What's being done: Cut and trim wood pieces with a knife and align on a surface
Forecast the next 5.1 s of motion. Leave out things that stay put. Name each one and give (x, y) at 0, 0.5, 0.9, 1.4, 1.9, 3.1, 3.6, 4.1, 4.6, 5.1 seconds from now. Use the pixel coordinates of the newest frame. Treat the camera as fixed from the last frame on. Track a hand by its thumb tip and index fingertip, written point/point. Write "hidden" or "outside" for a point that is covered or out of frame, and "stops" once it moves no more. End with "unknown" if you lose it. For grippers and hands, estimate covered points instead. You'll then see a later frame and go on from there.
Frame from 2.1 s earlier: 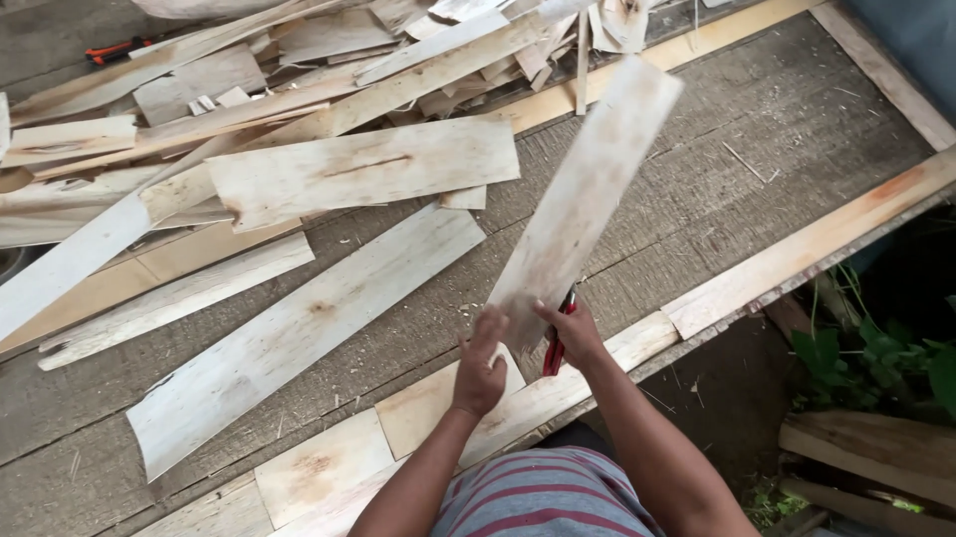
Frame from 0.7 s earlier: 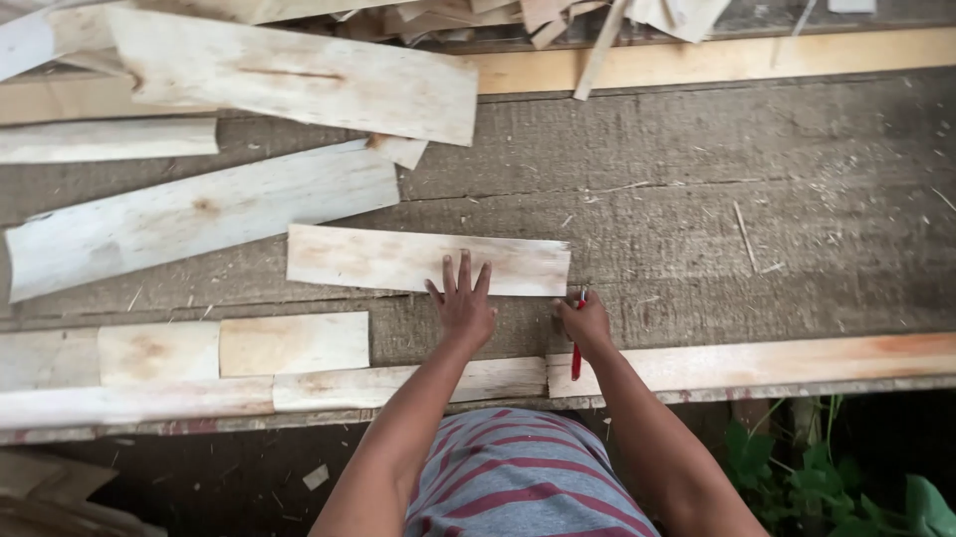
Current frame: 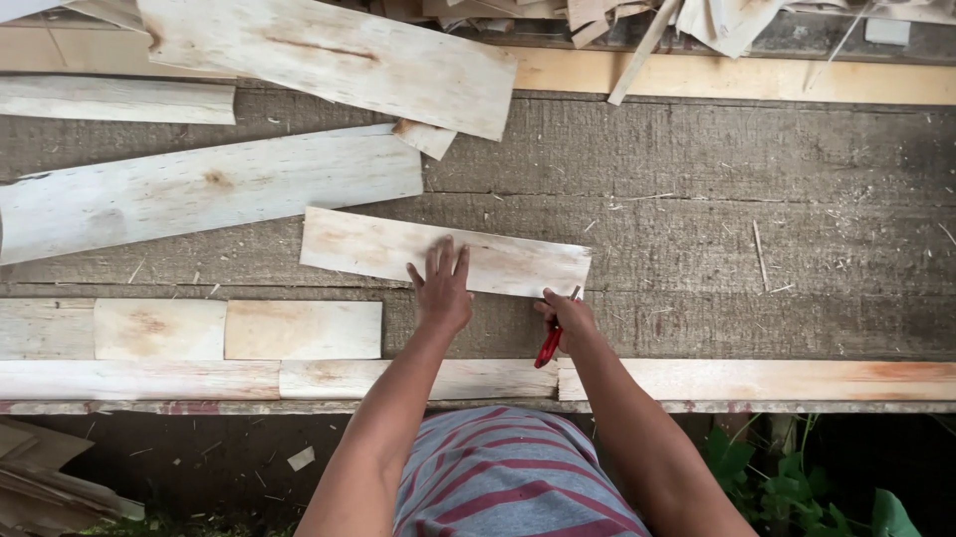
short pale wood veneer strip: (445, 254) (471, 251) (477, 280) (484, 270) (485, 261) stops
red utility knife: (556, 331) (569, 315) (543, 315) (508, 319) (493, 258) (491, 304) (492, 261) (492, 257) (490, 256) (489, 270)
left hand: (470, 294)/(466, 250) (430, 266)/(441, 245) (461, 267)/(456, 237) (459, 302)/(468, 252) (457, 291)/(469, 240) stops
right hand: (544, 291)/(554, 305) (581, 278)/(591, 287) (531, 293)/(543, 290) (482, 311)/(493, 312) (478, 261)/(492, 268) (484, 319)/(491, 320) (485, 269)/(495, 271) (483, 266)/(494, 267) (481, 264)/(494, 267) (474, 262)/(484, 265)

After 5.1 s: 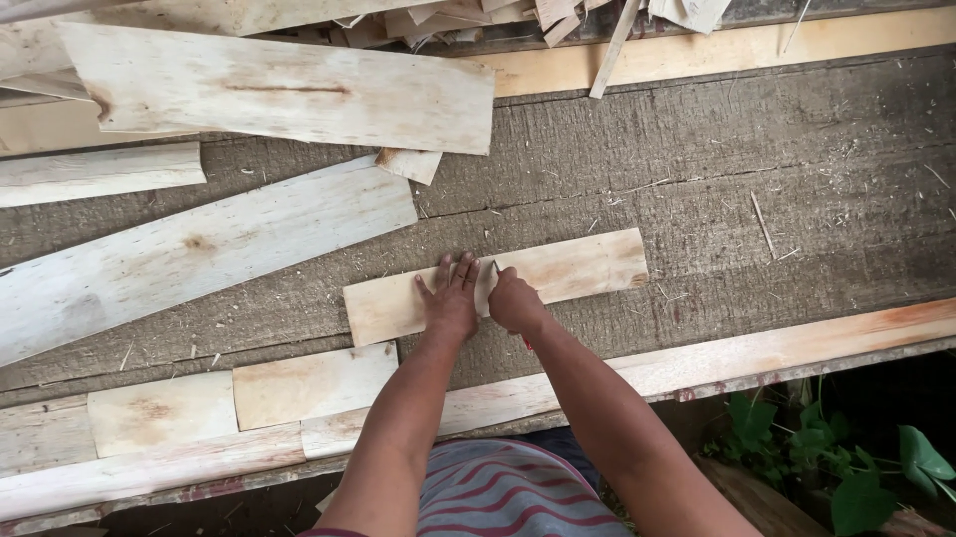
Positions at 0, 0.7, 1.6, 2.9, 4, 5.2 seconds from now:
red utility knife: (508, 295) (519, 349) (539, 336) (542, 342) (552, 330) (553, 326)
left hand: (476, 318)/(475, 265) (475, 317)/(473, 264) (481, 304)/(482, 264) (491, 350)/(491, 301) (487, 352)/(487, 299) (483, 351)/(485, 299)
right hand: (491, 291)/(501, 290) (509, 345)/(513, 344) (527, 315)/(533, 316) (551, 311)/(556, 317) (538, 316)/(554, 304) (534, 328)/(555, 304)

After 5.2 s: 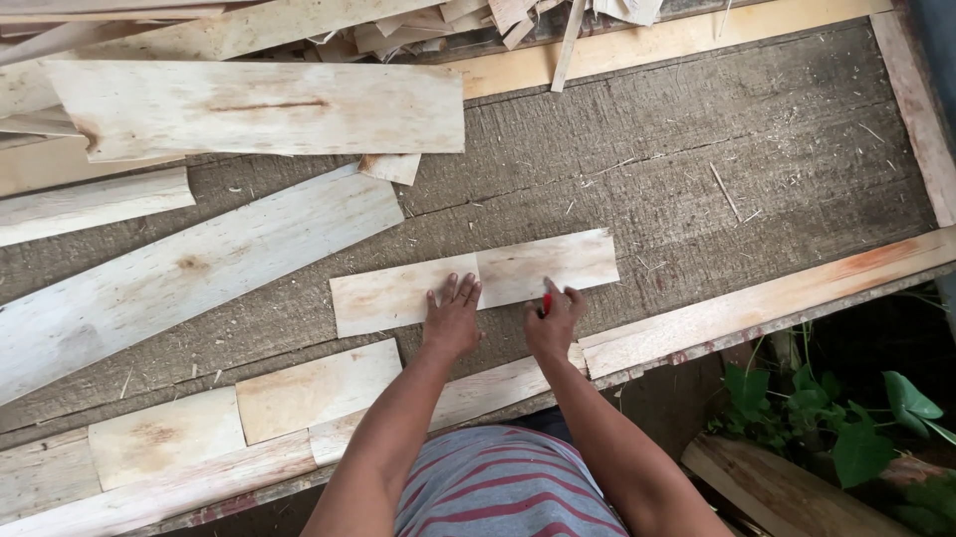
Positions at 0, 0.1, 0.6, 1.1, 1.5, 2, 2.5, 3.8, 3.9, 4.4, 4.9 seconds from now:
short pale wood veneer strip: (475, 279) (476, 280) (475, 281) (476, 282) (477, 277) (455, 281) (432, 271) stops
red utility knife: (545, 303) (529, 305) (530, 303) (539, 319) (545, 309) (547, 289) (510, 294) (498, 250) (502, 265) (515, 312) (502, 264)
left hand: (481, 335)/(477, 285) (478, 335)/(473, 285) (467, 336)/(465, 289) (439, 329)/(427, 281) (453, 316)/(450, 275) (437, 280)/(441, 278) (472, 281)/(469, 242) stops
right hand: (527, 307)/(544, 282) (517, 314)/(530, 280) (522, 320)/(529, 284) (521, 305)/(532, 294) (530, 295)/(537, 285) (529, 279)/(537, 267) (498, 299)/(506, 295) (483, 252)/(492, 251) (486, 257)/(494, 255) (506, 311)/(512, 307) (491, 267)/(501, 266)

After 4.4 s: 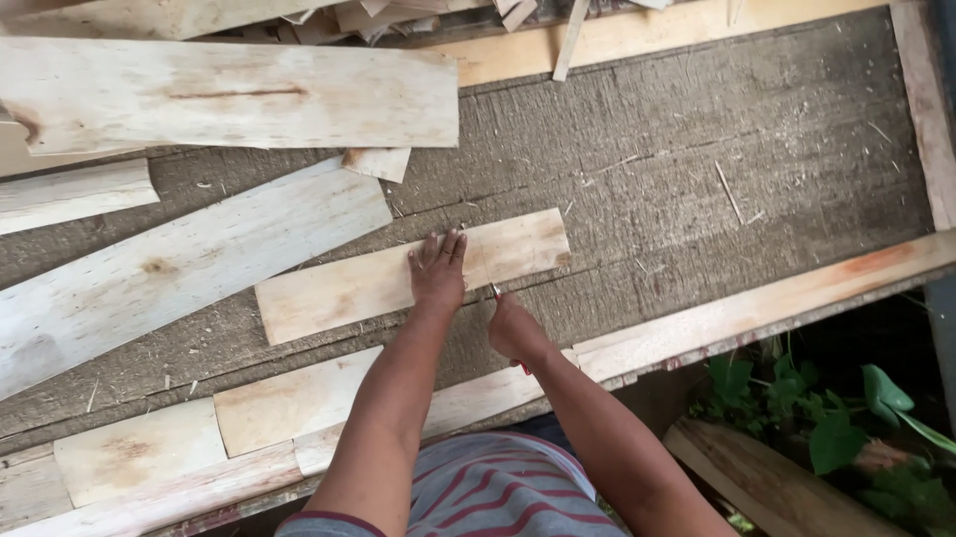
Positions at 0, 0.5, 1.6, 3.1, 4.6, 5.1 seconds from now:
short pale wood veneer strip: (414, 274) (416, 273) (416, 273) (413, 288) (405, 296) (404, 295)
red utility knife: (508, 325) (494, 271) (493, 273) (542, 324) (562, 290) (562, 292)
left hand: (462, 281)/(462, 237) (463, 284)/(461, 237) (461, 283)/(461, 238) (446, 270)/(453, 233) (484, 335)/(478, 280) (478, 336)/(477, 278)
right hand: (499, 325)/(505, 319) (483, 274)/(493, 272) (478, 272)/(485, 268) (523, 305)/(532, 312) (548, 272)/(558, 274) (553, 275)/(567, 276)

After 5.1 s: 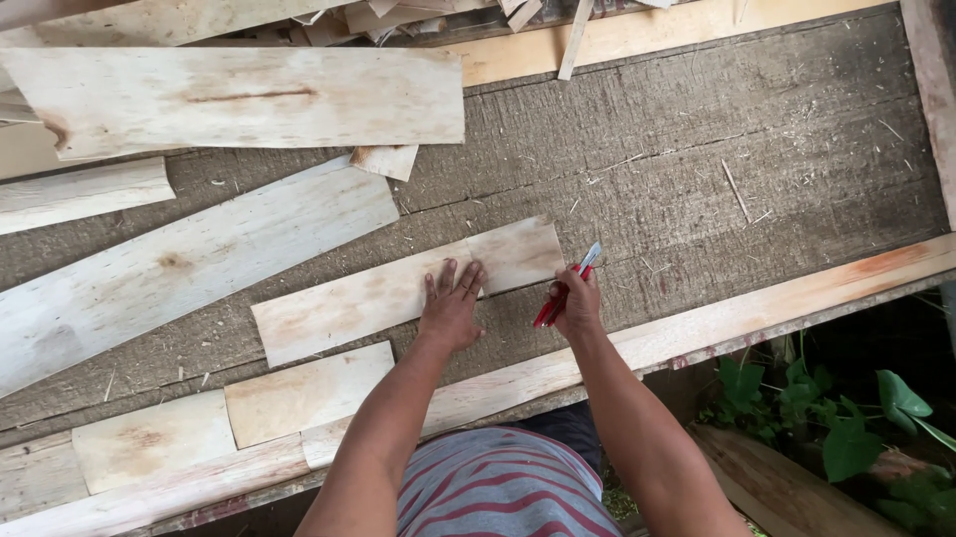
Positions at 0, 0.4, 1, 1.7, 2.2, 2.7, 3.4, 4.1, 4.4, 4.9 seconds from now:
short pale wood veneer strip: (409, 289) (408, 288) (398, 281) (391, 282) (391, 281) (392, 281) (392, 281) (391, 284) (388, 291) (384, 290)
red utility knife: (566, 286) (573, 279) (565, 288) (537, 244) (533, 241) (531, 239) (529, 239) (560, 297) (544, 275) (530, 248)
left hand: (483, 330)/(481, 273) (453, 312)/(472, 278) (504, 276)/(506, 242) (508, 277)/(511, 236) (506, 279)/(511, 236) (505, 277)/(512, 236) (510, 275)/(512, 233) (509, 289)/(511, 237) (507, 290)/(506, 245) (498, 289)/(509, 243)
right hand: (556, 270)/(570, 270) (554, 280)/(569, 274) (549, 282)/(560, 291) (520, 252)/(532, 259) (518, 250)/(530, 256) (521, 247)/(530, 252) (528, 254)/(534, 256) (547, 281)/(550, 292) (530, 278)/(541, 283) (515, 256)/(527, 265)

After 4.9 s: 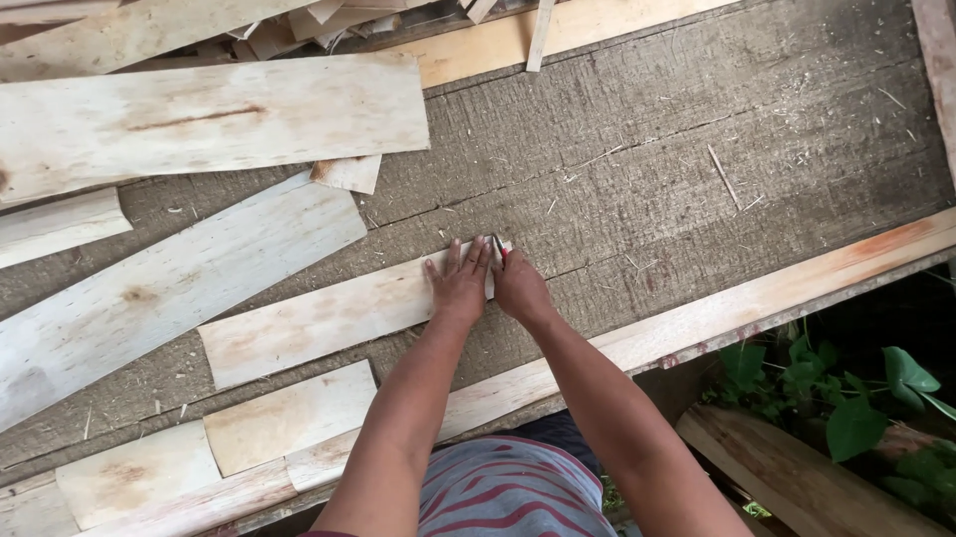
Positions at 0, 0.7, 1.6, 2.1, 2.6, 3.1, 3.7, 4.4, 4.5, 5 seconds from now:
red utility knife: (505, 258) (504, 258) (522, 320) (513, 283) (503, 261) (498, 251) (509, 297) (511, 293) (508, 268) (499, 257)
right hand: (489, 268)/(503, 275) (500, 282)/(511, 276) (519, 334)/(527, 336) (501, 294)/(514, 296) (493, 273)/(506, 277) (492, 270)/(503, 272) (505, 316)/(511, 315) (507, 312)/(515, 313) (502, 288)/(511, 290) (490, 274)/(500, 278)

